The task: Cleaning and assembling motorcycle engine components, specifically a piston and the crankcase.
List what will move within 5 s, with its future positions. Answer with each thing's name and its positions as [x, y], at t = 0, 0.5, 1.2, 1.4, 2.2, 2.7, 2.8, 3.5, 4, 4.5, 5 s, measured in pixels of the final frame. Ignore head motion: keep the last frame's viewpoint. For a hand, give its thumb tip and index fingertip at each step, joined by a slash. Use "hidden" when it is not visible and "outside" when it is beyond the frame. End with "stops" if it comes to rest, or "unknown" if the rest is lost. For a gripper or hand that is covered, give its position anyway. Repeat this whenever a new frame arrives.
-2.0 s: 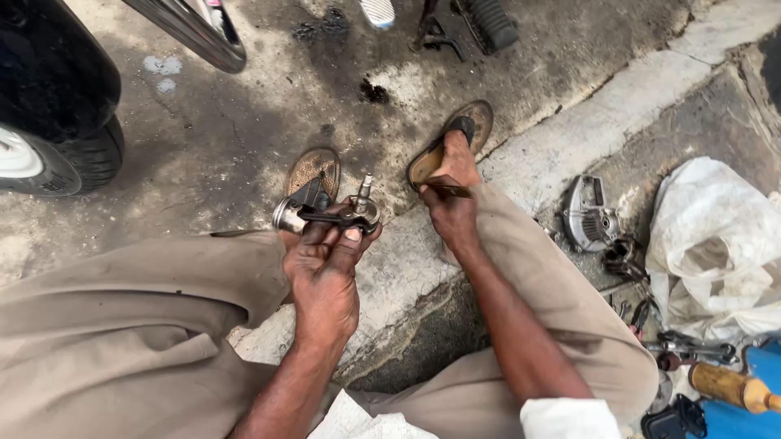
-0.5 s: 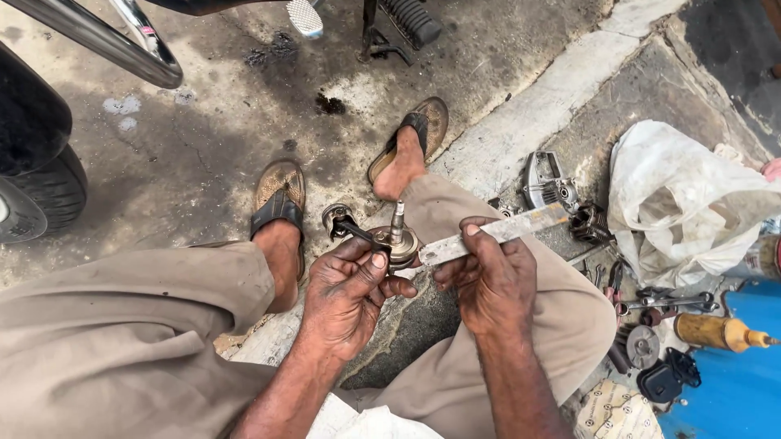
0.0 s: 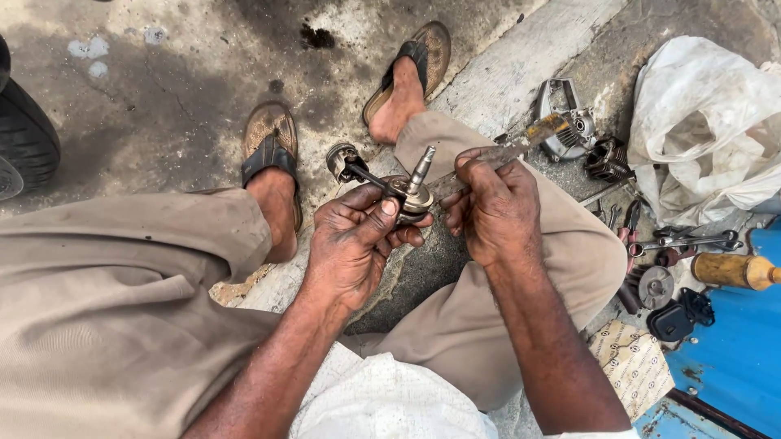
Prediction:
crankshaft and piston assembly: [395, 193] [399, 195] [400, 205] [402, 205] [416, 217] [412, 218] [410, 211] [422, 216] [421, 222] [429, 221] [422, 223]
flat metal blade with yellow end: [498, 155] [495, 193] [491, 203] [495, 208] [504, 210] [510, 214] [503, 214] [511, 237] [509, 241] [524, 236] [509, 231]
left hand: [393, 202]/[406, 198] [404, 210]/[407, 190] [408, 224]/[406, 190] [407, 225]/[411, 194] [417, 235]/[421, 199] [416, 238]/[424, 203] [409, 232]/[417, 197] [424, 238]/[431, 208] [427, 243]/[434, 216] [433, 244]/[438, 211] [429, 245]/[433, 215]
right hand: [468, 166]/[461, 167] [460, 190]/[451, 189] [458, 200]/[453, 198] [481, 200]/[470, 200] [484, 206]/[478, 206] [479, 210]/[473, 211] [484, 211]/[480, 214] [481, 229]/[476, 226] [486, 230]/[479, 227] [504, 227]/[498, 226] [492, 222]/[485, 223]

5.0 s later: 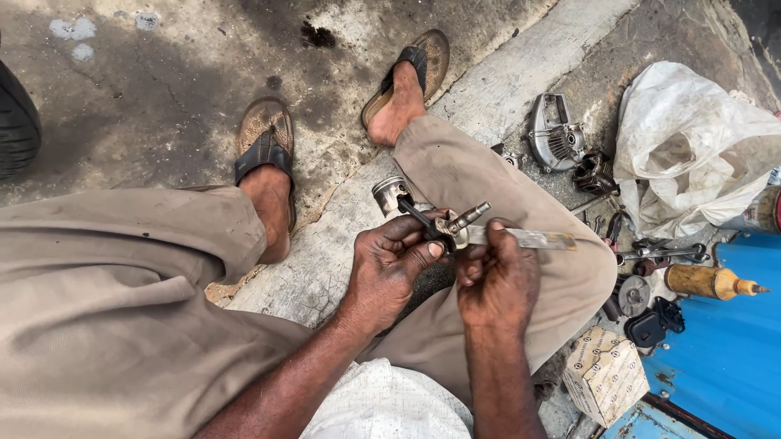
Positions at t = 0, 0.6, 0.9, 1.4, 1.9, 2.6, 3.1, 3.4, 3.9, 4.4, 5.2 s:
crankshaft and piston assembly: [434, 226] [430, 217] [436, 224] [434, 226] [423, 225] [421, 230] [425, 230] [419, 228] [425, 235] [427, 232] [434, 237]
flat metal blade with yellow end: [519, 238] [542, 247] [539, 254] [542, 257] [532, 268] [544, 272] [538, 274] [533, 273] [545, 277] [534, 283] [544, 272]
left hand: [441, 248]/[445, 218] [420, 229]/[433, 221] [423, 232]/[444, 226] [432, 238]/[451, 230] [428, 238]/[436, 226] [429, 241]/[437, 231] [433, 242]/[448, 235] [426, 236]/[443, 228] [429, 244]/[441, 237] [433, 243]/[438, 238] [422, 239]/[441, 238]
right hand: [502, 228]/[494, 229] [530, 242]/[523, 232] [505, 249]/[511, 230] [494, 242]/[489, 232] [483, 250]/[481, 239] [489, 250]/[483, 241] [488, 251]/[479, 244] [488, 253]/[483, 244] [491, 252]/[485, 245] [490, 258]/[485, 250] [503, 254]/[497, 245]

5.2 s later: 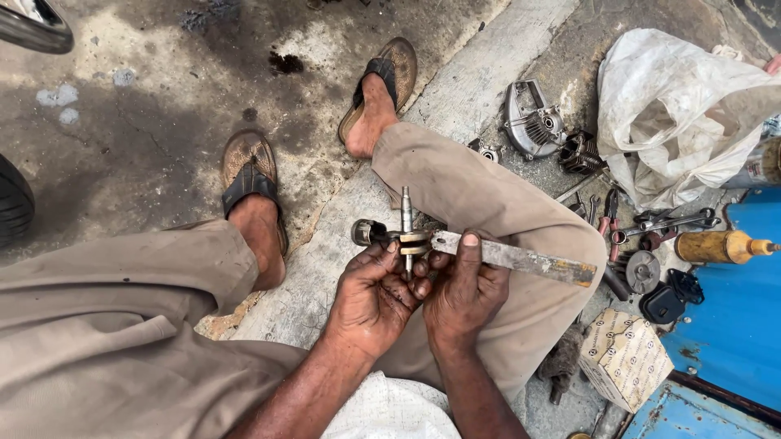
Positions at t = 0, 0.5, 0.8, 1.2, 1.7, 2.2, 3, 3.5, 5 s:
crankshaft and piston assembly: [403, 240] [400, 239] [401, 241] [398, 239] [398, 237] [397, 237] [405, 244] [366, 253] [380, 250]
flat metal blade with yellow end: [514, 259] [516, 265] [521, 277] [518, 271] [505, 279] [517, 260] [547, 264] [495, 271] [478, 255]
left hand: [391, 244]/[411, 240] [378, 240]/[417, 231] [382, 244]/[417, 229] [380, 248]/[412, 231] [382, 249]/[412, 232] [382, 245]/[419, 228] [378, 249]/[419, 236] [355, 225]/[376, 243] [361, 226]/[385, 227]
right hand: [471, 247]/[465, 239] [457, 254]/[465, 237] [450, 253]/[450, 243] [448, 255]/[452, 245] [446, 253]/[447, 246] [447, 248]/[440, 246] [485, 246]/[489, 235] [426, 268]/[432, 248] [423, 265]/[419, 258]

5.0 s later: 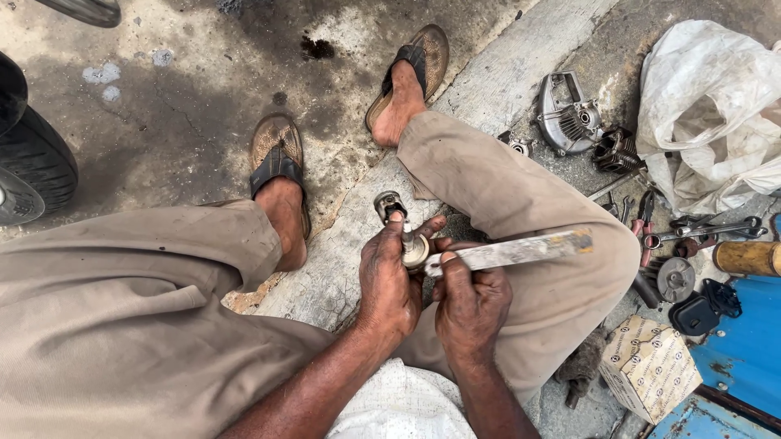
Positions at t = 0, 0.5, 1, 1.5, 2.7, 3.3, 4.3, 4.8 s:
crankshaft and piston assembly: [408, 243] [406, 239] [410, 243] [413, 243] [423, 238] [424, 243] [433, 245] [431, 245]
flat metal blade with yellow end: [509, 254] [494, 265] [494, 245] [496, 255] [509, 248] [504, 251] [521, 250] [521, 251]
left hand: [390, 217]/[414, 220] [388, 214]/[415, 221] [398, 218]/[433, 222] [402, 216]/[427, 225] [407, 208]/[442, 225] [410, 213]/[447, 227] [417, 217]/[449, 239] [415, 209]/[443, 235]
right hand: [451, 260]/[447, 253] [446, 262]/[438, 256] [445, 256]/[441, 251] [445, 260]/[439, 254] [461, 252]/[452, 245] [462, 251]/[457, 253] [468, 254]/[462, 251] [466, 258]/[458, 252]

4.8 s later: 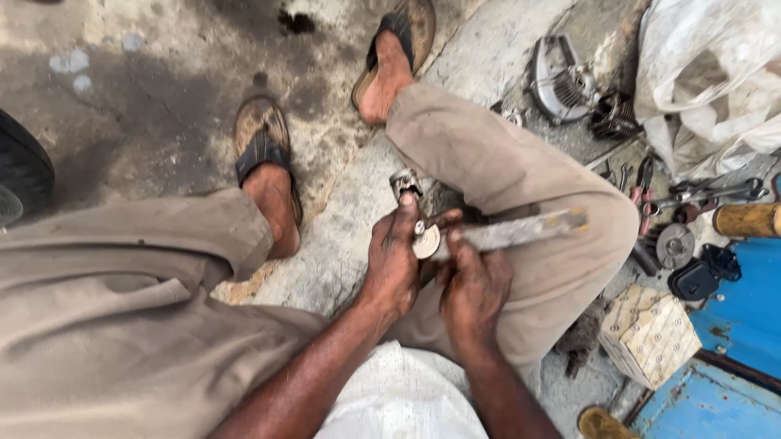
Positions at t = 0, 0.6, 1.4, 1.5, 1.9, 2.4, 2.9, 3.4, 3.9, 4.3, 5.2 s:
crankshaft and piston assembly: [421, 230] [419, 231] [408, 211] [390, 207] [342, 172] [373, 179] [451, 214] [429, 216] [408, 181] [392, 126] [433, 145]
flat metal blade with yellow end: [512, 232] [511, 239] [540, 223] [482, 200] [655, 259] [608, 282] stops
dirty grey rag: [582, 332] [582, 332] [582, 332] [582, 332] [582, 332] [578, 330] [609, 281] [461, 188] [444, 210] [395, 191] [454, 169]
left hand: [402, 194]/[433, 220] [400, 201]/[441, 219] [389, 190]/[422, 207] [381, 193]/[393, 199] [331, 174]/[346, 171] [333, 145]/[354, 132] [439, 208]/[466, 209] [403, 205]/[425, 202] [385, 184]/[414, 158] [375, 131]/[406, 122] [392, 193]/[395, 177]
right hand: [457, 242]/[449, 237] [456, 246]/[450, 239] [502, 219]/[500, 209] [456, 222]/[456, 225] [605, 275]/[599, 270] [570, 341]/[592, 336] [582, 315]/[621, 279] [476, 201]/[481, 180] [409, 229]/[404, 199] [404, 224]/[401, 194] [453, 168]/[450, 161]

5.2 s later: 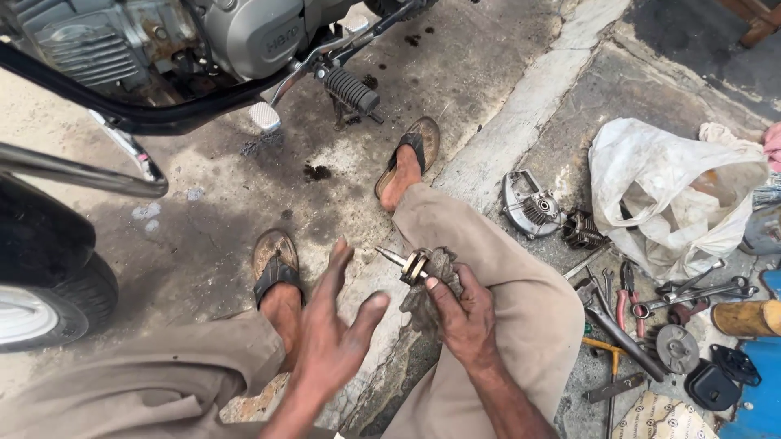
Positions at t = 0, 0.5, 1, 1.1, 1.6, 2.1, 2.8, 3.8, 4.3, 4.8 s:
crankshaft and piston assembly: [414, 267] [413, 286] [407, 289] [403, 289] [422, 315] [426, 306] [411, 312] [408, 331] [416, 325] [411, 314]
dirty grey rag: [432, 288] [436, 337] [431, 288] [427, 294] [430, 310] [446, 331] [433, 342] [405, 306] [448, 295] [420, 313]
left hand: [375, 313]/[383, 297] [407, 297]/[410, 277] [414, 293]/[413, 290] [411, 294]/[408, 284] [403, 342]/[395, 258] [400, 329]/[393, 300] [409, 323]/[410, 309] [423, 354]/[419, 324] [420, 362]/[420, 322] [419, 363]/[417, 327]
right hand: [432, 286]/[430, 280] [439, 301]/[423, 283] [432, 323]/[422, 307] [436, 338]/[428, 323] [425, 341]/[423, 294] [450, 304]/[447, 294] [432, 326]/[430, 320] [424, 341]/[418, 321] [460, 290]/[460, 287] [428, 341]/[433, 337]

